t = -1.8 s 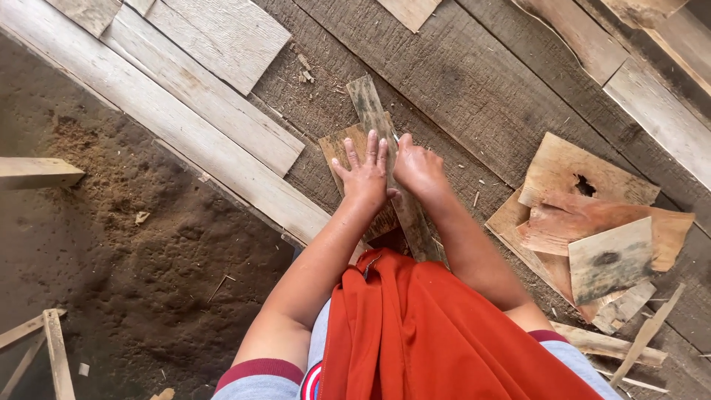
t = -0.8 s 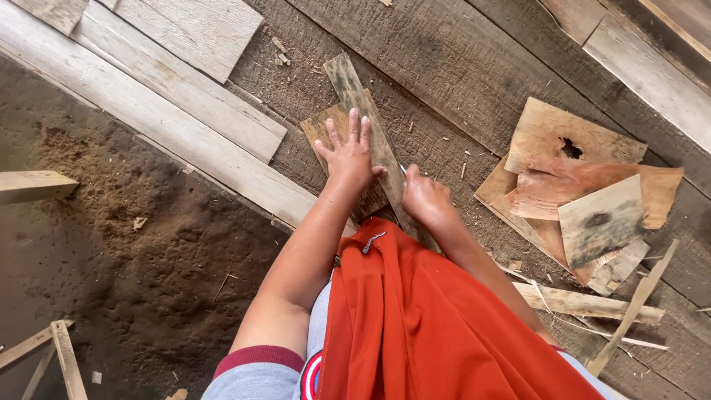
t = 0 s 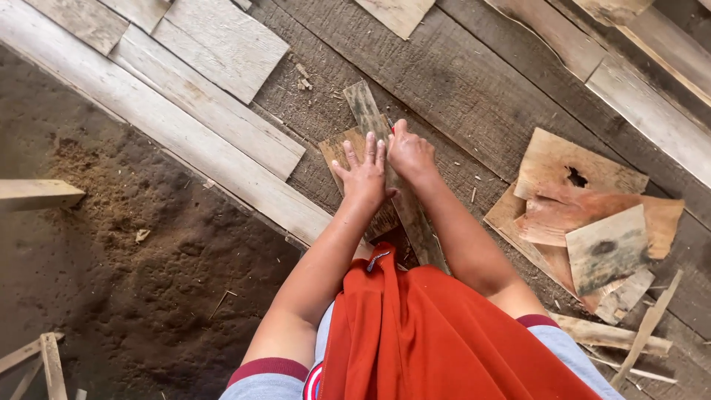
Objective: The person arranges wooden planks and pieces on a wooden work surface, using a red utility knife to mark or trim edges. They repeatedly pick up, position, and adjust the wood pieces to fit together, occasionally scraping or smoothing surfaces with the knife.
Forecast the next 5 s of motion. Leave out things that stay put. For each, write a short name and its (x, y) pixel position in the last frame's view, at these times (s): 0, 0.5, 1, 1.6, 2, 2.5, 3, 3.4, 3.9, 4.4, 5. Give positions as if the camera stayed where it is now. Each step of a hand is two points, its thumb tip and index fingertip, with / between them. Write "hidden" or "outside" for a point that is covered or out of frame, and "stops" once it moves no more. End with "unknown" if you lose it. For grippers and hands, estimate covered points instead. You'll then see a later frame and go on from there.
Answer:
red utility knife: (393, 131) (388, 125) (429, 205) (473, 242) stops
long mottled wooden strip: (399, 187) (393, 177) (396, 174) (402, 166) (451, 163) (452, 151) stops
dark brown rectangular veneer piece: (358, 180) (358, 182) (363, 182) (372, 182) (378, 177) (358, 127) (334, 32) (321, 14) (317, 10) stops
left hand: (394, 195)/(381, 145) (395, 195)/(380, 145) (398, 195)/(382, 147) (360, 165)/(344, 134) (357, 142)/(354, 136) (302, 100)/(300, 86) (251, 40)/(246, 14) (246, 1)/outside outside stops
right hand: (391, 138)/(399, 135) (389, 137)/(396, 136) (428, 217)/(433, 217) (416, 229)/(433, 205) (441, 215)/(458, 198) (405, 163)/(416, 150) (379, 67)/(392, 58) (363, 48)/(379, 40) (358, 44)/(375, 32) (355, 49)/(375, 30) (356, 51)/(377, 31)

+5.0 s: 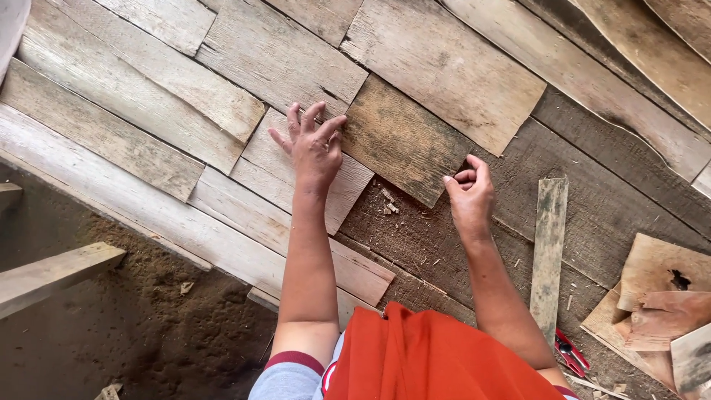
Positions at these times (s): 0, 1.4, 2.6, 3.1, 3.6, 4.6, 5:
dark brown rectangular veneer piece: (404, 139) (406, 158) stops
pale square veneer piece with dark knot: (694, 361) (694, 361) (694, 361) (694, 361) (694, 361) (675, 332) (547, 276)
thin brown veneer offcut: hidden hidden (493, 256) (553, 313) (607, 365) (623, 391) (623, 391)
left hand: (341, 139)/(346, 122) (344, 140)/(346, 117) (485, 302)/(484, 278) (510, 314)/(510, 294) (577, 366)/(591, 364) (660, 341)/(659, 332) (520, 279)/(517, 264)
right hand: (447, 181)/(469, 158) (458, 188)/(479, 162) (481, 281)/(489, 271) (543, 327)/(547, 317) (628, 387)/(620, 379) (648, 391)/(650, 383) (609, 371)/(618, 365)

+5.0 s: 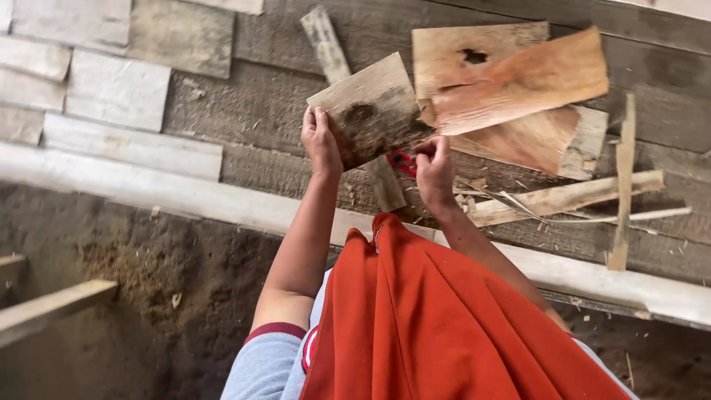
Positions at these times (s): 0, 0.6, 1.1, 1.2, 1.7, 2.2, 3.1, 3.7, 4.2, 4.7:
red utility knife: (404, 163) (395, 146) (402, 141) (408, 133) (348, 142) (349, 152) (348, 153) (345, 165) (343, 147) (342, 153)
long mottled wooden strip: (337, 69) (337, 69) (348, 103) (356, 94) (347, 96) stops
pale square veneer piece with dark knot: (367, 111) (279, 134) (298, 135) (302, 136) (299, 139) stops
left hand: (320, 111)/(320, 103) (240, 135)/(220, 123) (309, 147)/(296, 116) (332, 161)/(318, 123) stops
right hand: (422, 158)/(422, 147) (391, 161)/(396, 147) (392, 165)/(405, 147) (397, 153)/(414, 138) (344, 153)/(351, 148) (347, 160)/(357, 150) (347, 163)/(356, 155) (342, 178)/(352, 171) (339, 158)/(349, 153) (339, 163)/(350, 155)

